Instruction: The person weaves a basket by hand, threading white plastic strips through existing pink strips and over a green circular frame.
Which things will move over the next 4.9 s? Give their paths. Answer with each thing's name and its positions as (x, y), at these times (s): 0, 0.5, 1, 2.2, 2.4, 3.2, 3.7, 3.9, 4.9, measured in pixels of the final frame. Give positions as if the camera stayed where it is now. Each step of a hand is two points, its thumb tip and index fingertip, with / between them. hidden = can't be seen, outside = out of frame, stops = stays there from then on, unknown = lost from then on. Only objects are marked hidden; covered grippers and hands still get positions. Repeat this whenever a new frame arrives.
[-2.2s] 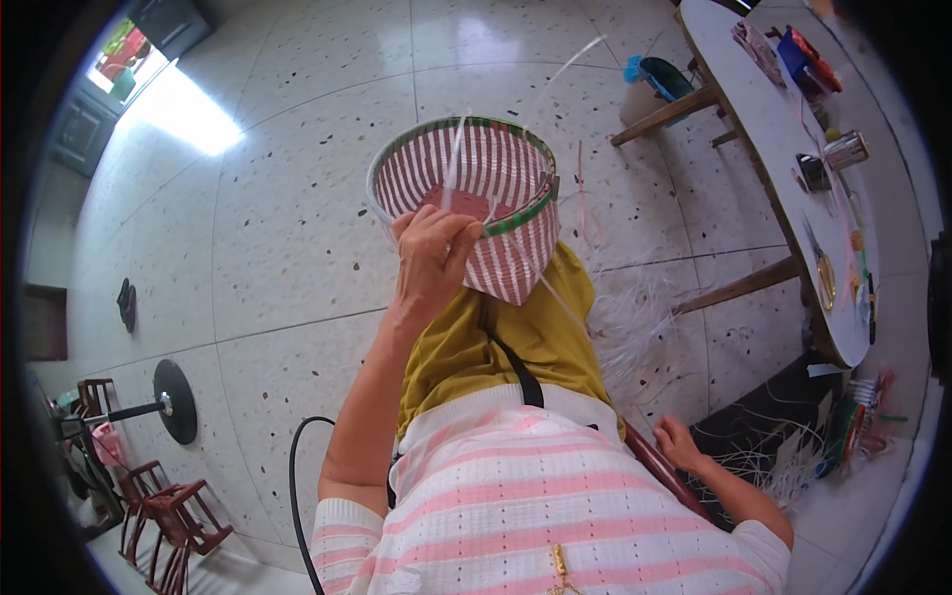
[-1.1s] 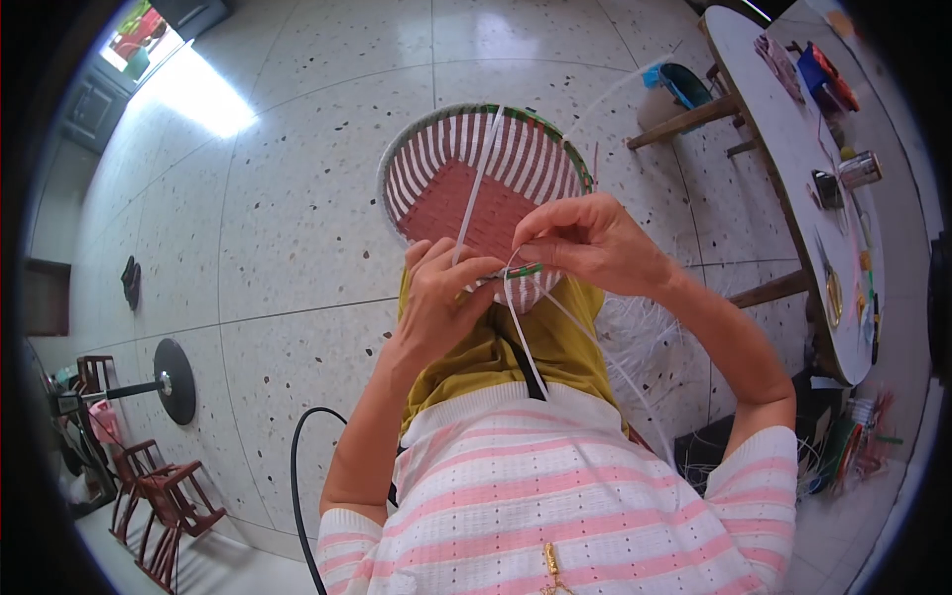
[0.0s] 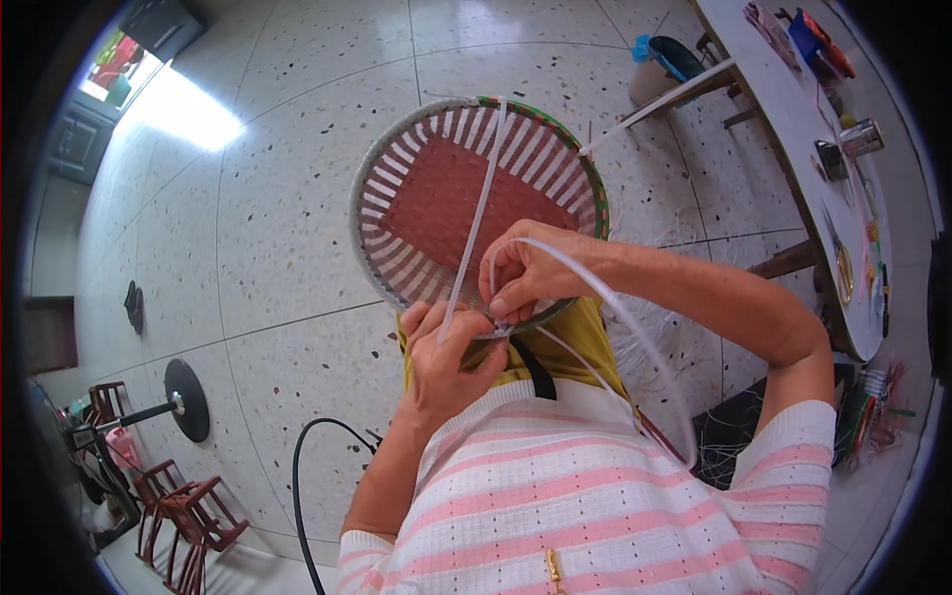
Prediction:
pink and white woven basket with green rim: (476, 211) (477, 206) (481, 204) (477, 188) (477, 184) (472, 182) (475, 184) (476, 185) (471, 195)
long white plastic weaving strip: (617, 305) (655, 301) (720, 188) (495, 222) (485, 203) (567, 284) (569, 292) (566, 319) (512, 344)
left hand: (494, 339)/(488, 332) (492, 328)/(487, 314) (494, 310)/(488, 294) (488, 241)/(478, 223) (489, 240)/(479, 224) (489, 231)/(478, 216) (492, 236)/(490, 204) (502, 233)/(492, 213) (490, 264)/(494, 246)
right hand: (492, 313)/(491, 306) (496, 305)/(486, 302) (502, 296)/(502, 288) (526, 259)/(524, 243) (500, 238)/(503, 225) (672, 408)/(677, 410) (678, 384)/(681, 382) (676, 313)/(672, 315) (494, 221)/(496, 216)

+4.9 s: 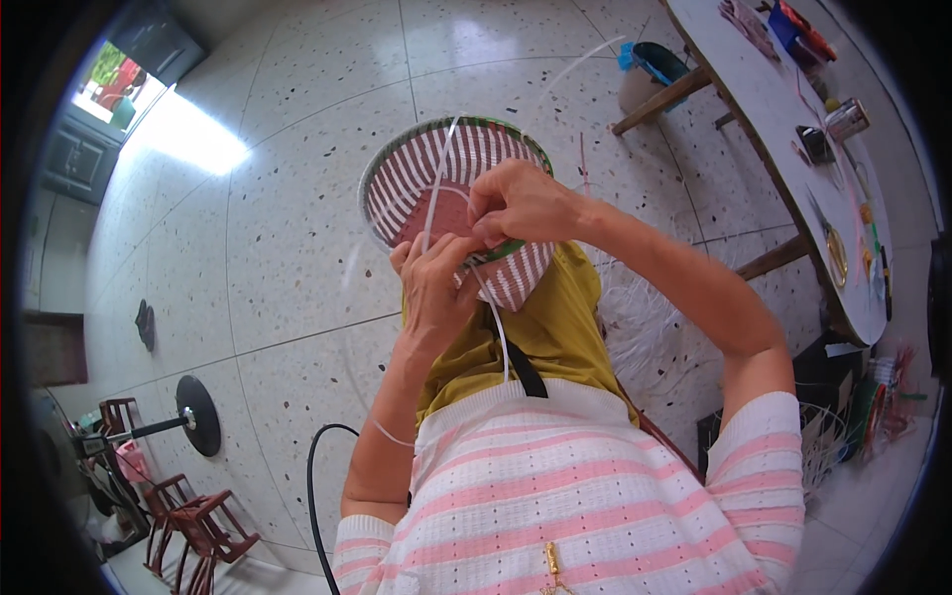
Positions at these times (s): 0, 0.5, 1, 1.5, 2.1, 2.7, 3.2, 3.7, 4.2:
long white plastic weaving strip: (501, 342) (458, 342) (470, 247) (449, 271) (442, 252) (440, 238) (462, 254) (419, 291) (404, 282)
left hand: (479, 268)/(481, 251) (468, 267)/(475, 247) (487, 261)/(474, 243) (483, 264)/(469, 248) (481, 261)/(476, 241) (470, 258)/(464, 256) (468, 273)/(470, 252) (460, 265)/(467, 249) (469, 264)/(463, 242)
right hand: (480, 228)/(481, 224) (479, 238)/(480, 230) (474, 238)/(479, 229) (469, 236)/(475, 228) (472, 239)/(477, 229) (471, 248)/(474, 237) stops

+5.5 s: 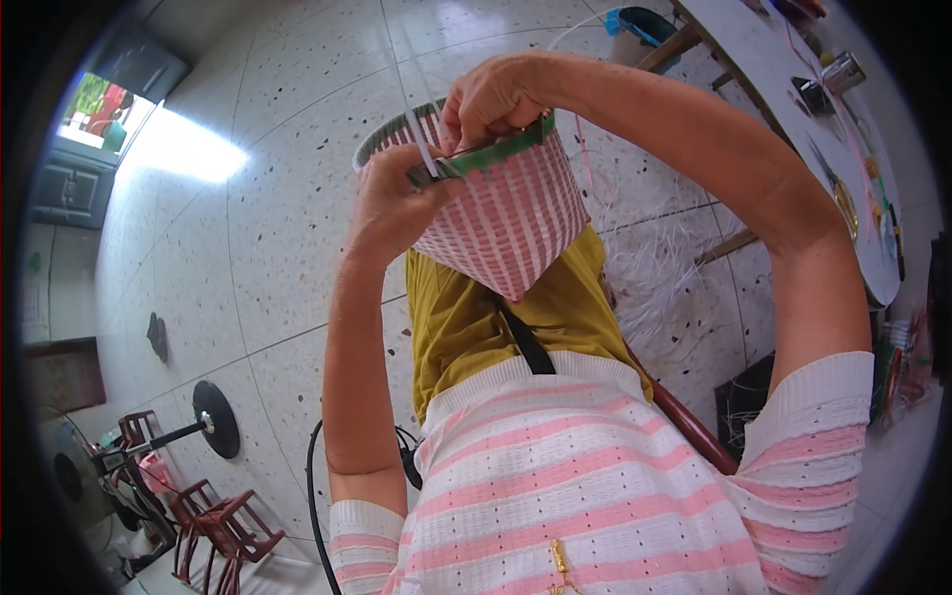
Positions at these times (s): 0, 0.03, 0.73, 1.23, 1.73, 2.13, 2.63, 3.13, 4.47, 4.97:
pink and white woven basket with green rim: (479, 186) (479, 186) (473, 189) (464, 181) (448, 177) stops
long white plastic weaving strip: (421, 141) (420, 134) (431, 139) (435, 193) (431, 166) (474, 140) (512, 273) (425, 258) (721, 276) (607, 197)
left hand: (461, 188)/(451, 176) (461, 188)/(451, 176) (452, 193)/(445, 180) (457, 206)/(448, 186) (463, 220)/(455, 199) (454, 229)/(458, 200) (459, 222)/(459, 205) (471, 235)/(468, 211) (473, 212)/(474, 200) (502, 233)/(488, 217)
right hand: (462, 170)/(447, 163) (462, 170)/(447, 163) (459, 175)/(446, 170) (468, 183)/(481, 176) (481, 215)/(473, 196) (491, 212)/(480, 194) (539, 307)/(534, 300) (480, 213)/(484, 230) unknown

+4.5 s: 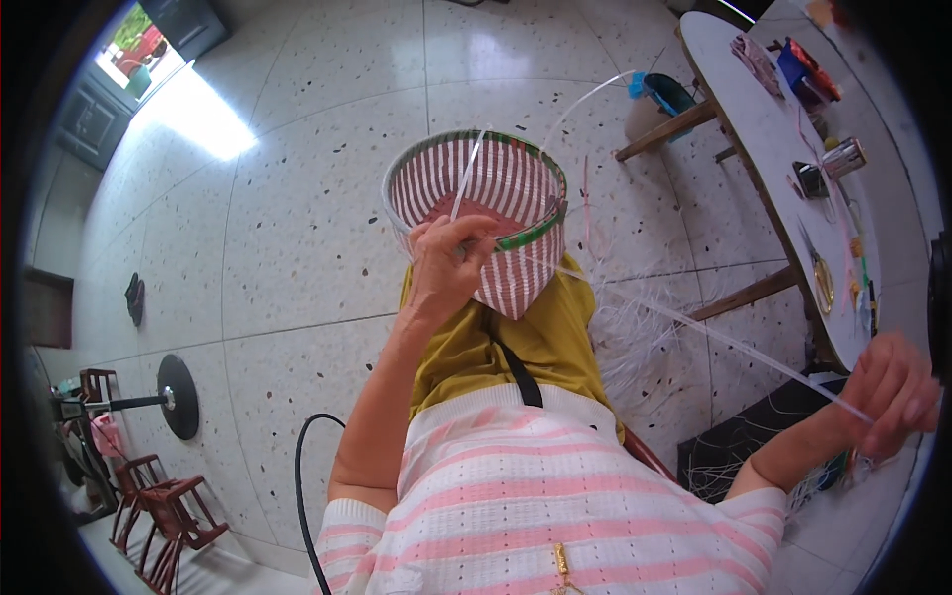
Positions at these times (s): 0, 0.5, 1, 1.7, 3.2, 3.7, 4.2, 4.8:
long white plastic weaving strip: (707, 330) (625, 254) (526, 180) (479, 270) (439, 237) (463, 228) (488, 217) (487, 215)
left hand: (489, 246)/(492, 235) (513, 270)/(503, 254) (510, 279)/(493, 270) (503, 306)/(485, 271) (512, 335)/(486, 316) (511, 320)/(484, 301) (506, 301)/(478, 278) (495, 270)/(478, 253)

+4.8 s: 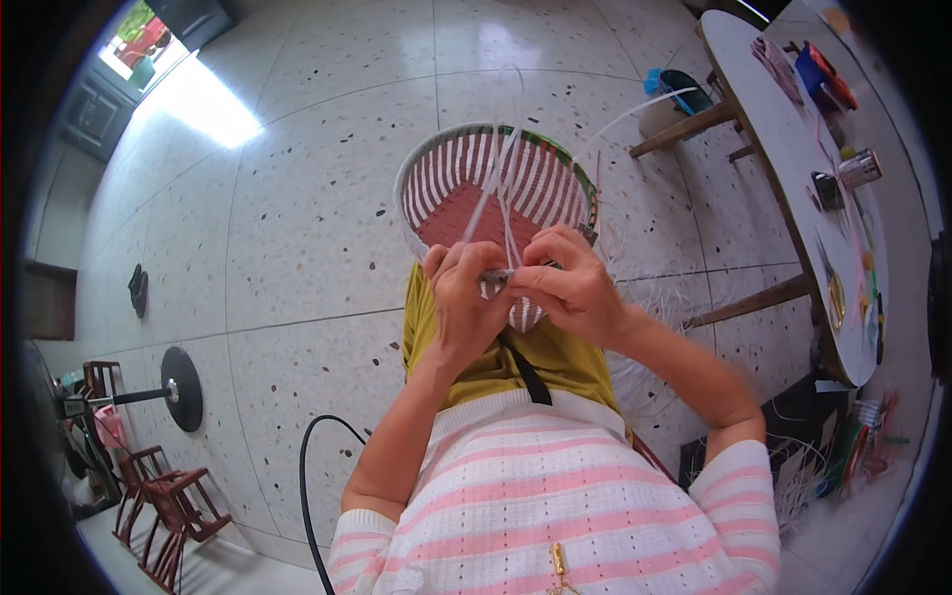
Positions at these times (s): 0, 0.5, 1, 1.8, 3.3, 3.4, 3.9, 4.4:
pink and white woven basket with green rim: (497, 214) (494, 211) (490, 214) (489, 213) (477, 240) stops
long white plastic weaving strip: (507, 223) (672, 327) (691, 283) (549, 320) (496, 373) (497, 377) (497, 390) (507, 396)
left hand: (512, 277)/(497, 261) (525, 262)/(491, 230) (512, 264)/(502, 245) (471, 262)/(419, 213) (375, 274)/(362, 249) (373, 277)/(361, 252) (434, 353)/(425, 336) (470, 340)/(471, 330)
right hand: (522, 288)/(521, 279) (882, 347)/(873, 324) unknown

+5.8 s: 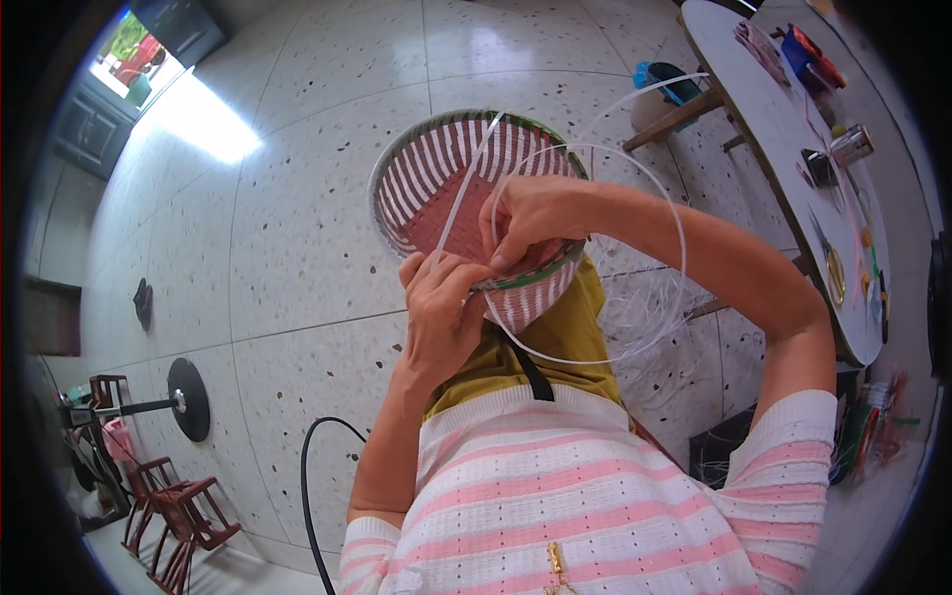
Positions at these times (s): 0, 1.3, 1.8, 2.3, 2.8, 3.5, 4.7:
long white plastic weaving strip: (681, 238) (615, 222) (604, 220) (566, 200) (575, 173) (562, 153) (565, 183)
left hand: (478, 296)/(488, 276) (471, 287)/(482, 269) (476, 287)/(483, 267) (467, 257)/(474, 236) (466, 232)/(472, 207) (477, 227)/(479, 203) (467, 240)/(471, 215)
right hand: (497, 273)/(496, 262) (487, 271)/(488, 260) (490, 270)/(488, 260) (488, 244)/(486, 236) (479, 221)/(477, 213) (488, 215)/(484, 210) (484, 225)/(479, 223)

